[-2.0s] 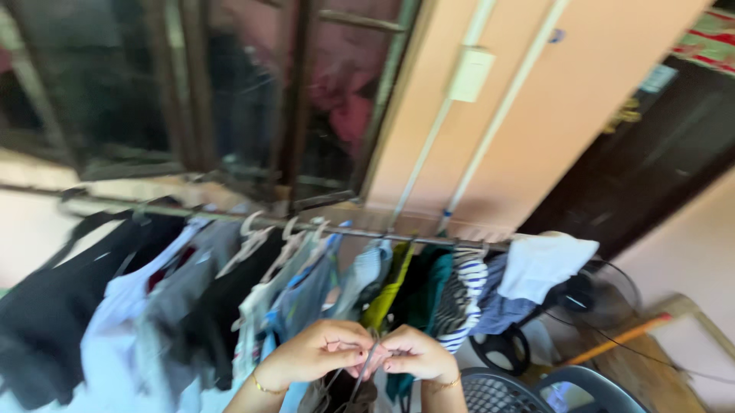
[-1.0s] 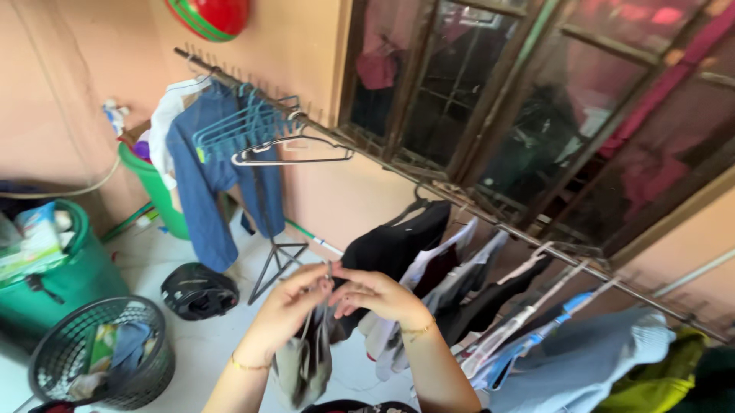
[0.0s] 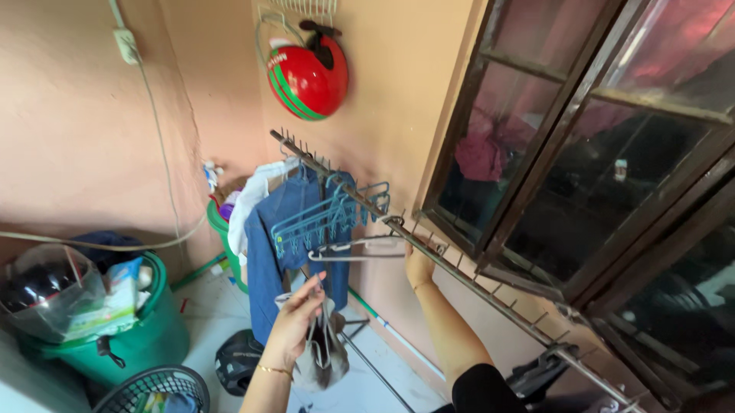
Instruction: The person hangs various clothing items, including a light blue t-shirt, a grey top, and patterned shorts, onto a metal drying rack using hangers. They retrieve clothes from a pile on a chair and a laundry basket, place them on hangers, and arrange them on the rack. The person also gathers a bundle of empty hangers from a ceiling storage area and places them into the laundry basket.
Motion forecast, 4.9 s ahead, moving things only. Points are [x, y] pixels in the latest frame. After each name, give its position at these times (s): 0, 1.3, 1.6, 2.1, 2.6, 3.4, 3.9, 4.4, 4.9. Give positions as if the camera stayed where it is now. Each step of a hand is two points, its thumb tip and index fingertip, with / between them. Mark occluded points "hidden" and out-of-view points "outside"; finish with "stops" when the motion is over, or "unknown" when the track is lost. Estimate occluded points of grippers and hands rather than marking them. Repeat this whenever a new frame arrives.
grey strappy top: [320, 353] [240, 394] [239, 412] outside outside outside outside outside outside
black plastic hanger: [379, 245] [319, 354] [303, 386] outside outside outside outside outside hidden
left hand: [322, 297]/[323, 275] [264, 299]/[279, 280] [259, 308]/[275, 288] [278, 332]/[300, 309] [320, 356]/[337, 340] [290, 334]/[311, 323] [302, 363]/[304, 352] [264, 375]/[267, 365] outside
right hand: [408, 240]/[409, 235] [390, 324]/[391, 317] [396, 348]/[397, 340] [362, 379]/[358, 366] [328, 384]/[328, 373] [376, 407]/[379, 403] outside outside outside

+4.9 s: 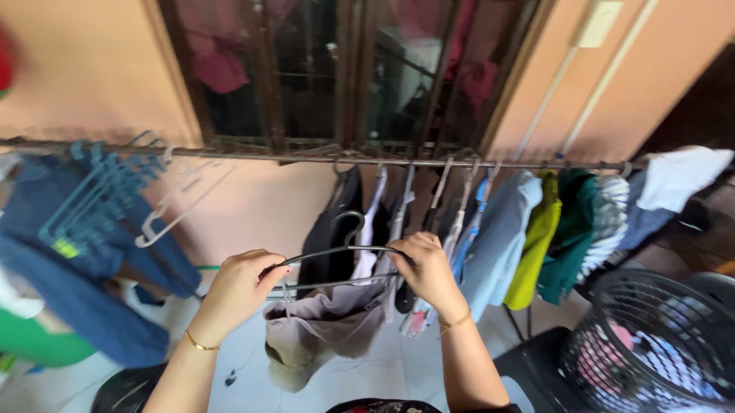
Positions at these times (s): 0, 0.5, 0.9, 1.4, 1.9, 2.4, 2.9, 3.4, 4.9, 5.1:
grey strappy top: [325, 330] [441, 318] [432, 297] [413, 293] [409, 293] [407, 306] [408, 319] [419, 326] [445, 347] [447, 344]
black plastic hanger: [341, 262] [441, 249] [456, 250] [453, 245] [446, 244] [447, 262] [460, 284] [463, 283] [494, 324] [489, 314]
black T-shirt on a dark hanger: [331, 235] [331, 235] [328, 233] [310, 244] [289, 255] [273, 227] stops
white and maroon shirt on a hanger: [367, 235] [367, 235] [367, 235] [367, 235] [367, 235] [367, 235] [356, 250] [343, 271] [307, 235] [307, 235]
grey tank top on a black hanger: [394, 229] [394, 229] [394, 229] [394, 229] [394, 229] [394, 229] [394, 229] [394, 229] [381, 269] [374, 266]
left hand: [287, 270]/[283, 264] [363, 224]/[362, 213] [326, 208]/[311, 197] [325, 196]/[334, 202] [286, 195]/[293, 198] [303, 198]/[298, 190] [375, 202]/[383, 199] [339, 203]/[345, 196] [403, 196]/[411, 196] [394, 202]/[401, 202]
right hand: [390, 256]/[390, 246] [508, 259]/[510, 251] [516, 264]/[517, 256] [513, 270]/[515, 263] [495, 264]/[500, 258] [500, 286]/[506, 280] [509, 321]/[519, 314] [509, 315]/[518, 307] [544, 373]/[555, 367] [537, 363]/[548, 357]

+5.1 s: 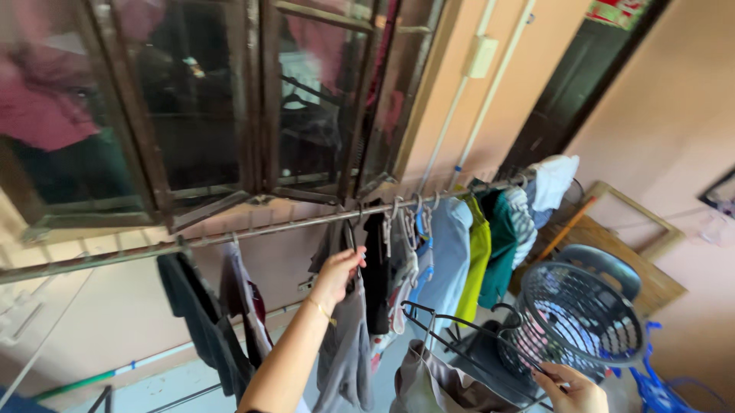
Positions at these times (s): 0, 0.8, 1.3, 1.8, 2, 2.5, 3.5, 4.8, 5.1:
grey strappy top: [448, 388] [413, 391] [436, 384] [471, 383] [486, 381] [488, 364] [549, 361] [523, 302] [516, 288]
black plastic hanger: [477, 342] [441, 334] [467, 337] [498, 354] [508, 345] [506, 323] [531, 315] [501, 271] [492, 260]
grey tank top on a black hanger: [345, 327] [280, 335] [297, 308] stops
black top on a pale hanger: [377, 270] [377, 270] [377, 270] [393, 280] [397, 289] [363, 318] [330, 291] stops
floral top on a pale hanger: [401, 270] [401, 270] [401, 270] [401, 270] [401, 270] [401, 270] [401, 270] [438, 294] [445, 290]
blue-trimmed tank top on a hanger: [423, 252] [423, 252] [423, 252] [423, 252] [423, 252] [423, 252] [423, 252] [446, 274] [450, 270]
left hand: [358, 253]/[364, 250] [287, 260]/[293, 256] [357, 261]/[351, 252] [408, 234]/[408, 226] [404, 233]/[406, 229] [358, 266]/[353, 256] [445, 241]/[439, 230] [452, 225]/[449, 228] [455, 239]/[450, 241]
right hand: [536, 376]/[541, 366] [502, 358]/[506, 347] [527, 366]/[531, 358] [565, 392]/[569, 384] [579, 380]/[583, 373] [574, 350]/[575, 340] [594, 336]/[590, 330] [515, 285]/[506, 277] [501, 270]/[493, 262]

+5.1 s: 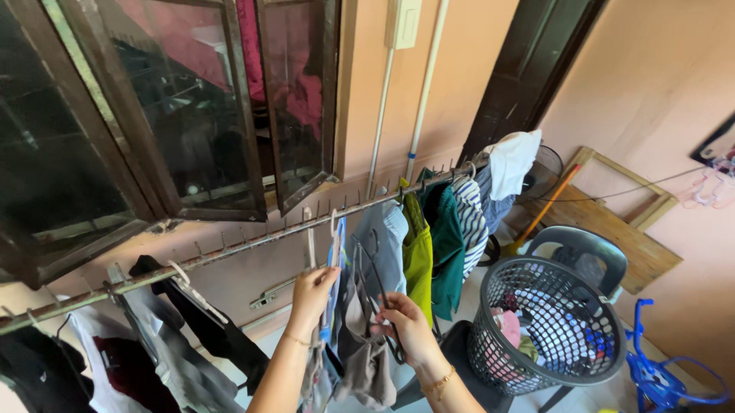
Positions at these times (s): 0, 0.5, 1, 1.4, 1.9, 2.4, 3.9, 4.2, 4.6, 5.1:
grey strappy top: [365, 353] [345, 332] [332, 306] [343, 302] [343, 302] [343, 302] hidden hidden hidden hidden
black plastic hanger: [379, 296] [336, 271] [335, 262] stops
black T-shirt on a dark hanger: [40, 373] [40, 373] [40, 373] [40, 373] [40, 373] [40, 373] outside outside outside outside
white and maroon shirt on a hanger: [121, 367] [121, 367] [121, 367] [121, 367] [121, 367] [121, 367] outside outside outside outside
floral top on a pale hanger: [316, 338] [287, 333] [263, 324] [272, 321] [273, 335] [274, 349] [292, 321] stops
blue-trimmed tank top on a hanger: [332, 310] [307, 317] [291, 314] [298, 312] [304, 326] [304, 333] [329, 304] stops
left hand: [337, 271]/[336, 272] [309, 284]/[304, 285] [297, 284]/[294, 287] [301, 280]/[296, 279] [266, 285]/[271, 273] [266, 291]/[269, 281] [88, 400]/[68, 399] [78, 390]/[89, 376] outside/[39, 393] outside
right hand: [385, 310]/[380, 298] [342, 288]/[337, 276] [338, 273]/[332, 263] [286, 274]/[289, 260] [291, 274]/[291, 269] [294, 276]/[292, 269] [103, 372]/[125, 331] [106, 361]/[99, 363] [76, 367]/[69, 374] outside

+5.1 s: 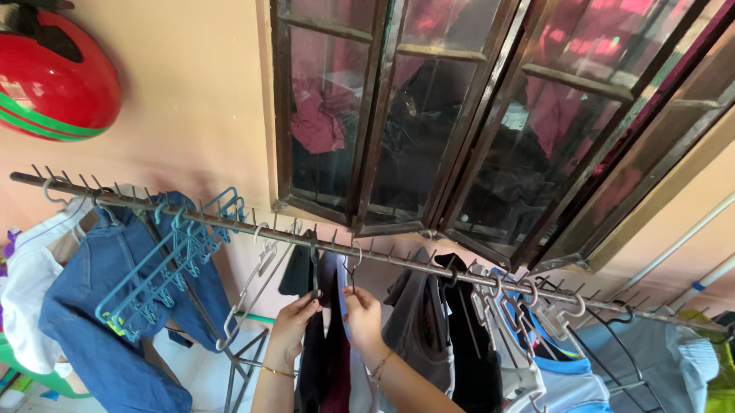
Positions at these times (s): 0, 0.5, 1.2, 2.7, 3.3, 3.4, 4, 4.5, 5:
black T-shirt on a dark hanger: [305, 327] [288, 329] [315, 310] [315, 310] [315, 310] [315, 310] [315, 310] hidden hidden
white and maroon shirt on a hanger: [341, 338] [318, 341] [348, 312] [354, 321] [342, 332] [345, 334] [372, 335] hidden hidden
grey tank top on a black hanger: [416, 327] [416, 327] [416, 327] [391, 335] [380, 343] [383, 341] [414, 329] hidden hidden
left hand: [316, 303]/[320, 295] [297, 296]/[299, 289] [378, 291]/[376, 283] [349, 295]/[343, 282] [342, 301]/[344, 293] [345, 303]/[344, 290] [469, 333]/[471, 315] outside outside
right hand: [348, 293]/[342, 292] [328, 291]/[323, 288] [447, 304]/[459, 294] [414, 327]/[416, 317] [399, 321]/[403, 314] [398, 320]/[406, 311] [567, 394]/[582, 385] outside unknown

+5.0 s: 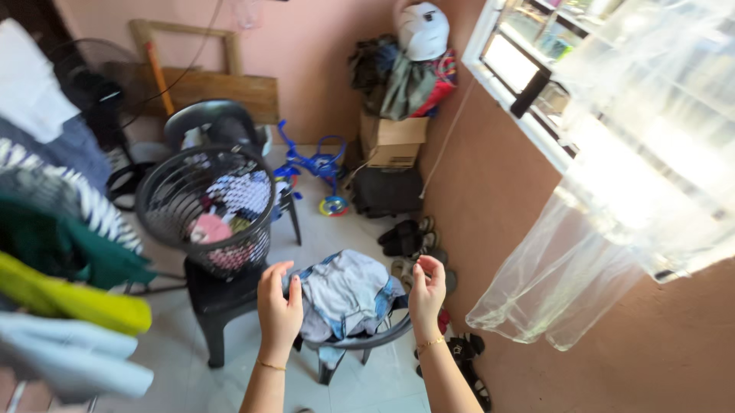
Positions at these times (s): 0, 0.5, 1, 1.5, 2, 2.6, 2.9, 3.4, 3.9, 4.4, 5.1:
light blue denim shorts: [348, 293] [348, 293] [348, 277] [349, 275] [346, 249] [337, 246] [318, 258] [303, 288] [318, 211] [382, 221] [380, 230]
left hand: [296, 279]/[290, 266] [309, 250]/[304, 249] [317, 253]/[314, 252] [325, 243]/[327, 243] [338, 219]/[329, 208] [293, 257]/[286, 259] [273, 263]/[272, 261] [259, 281]/[280, 270] [322, 157]/[341, 156] [355, 268]/[338, 256] [353, 222]/[340, 213]
right hand: [418, 266]/[420, 260] [391, 254]/[394, 250] [380, 248]/[381, 247] [372, 248]/[370, 245] [356, 209]/[357, 209] [387, 188]/[391, 188] [375, 213]/[378, 208] [338, 237]/[334, 238] [367, 266]/[352, 270] [457, 217]/[455, 207] [464, 228]/[462, 222]

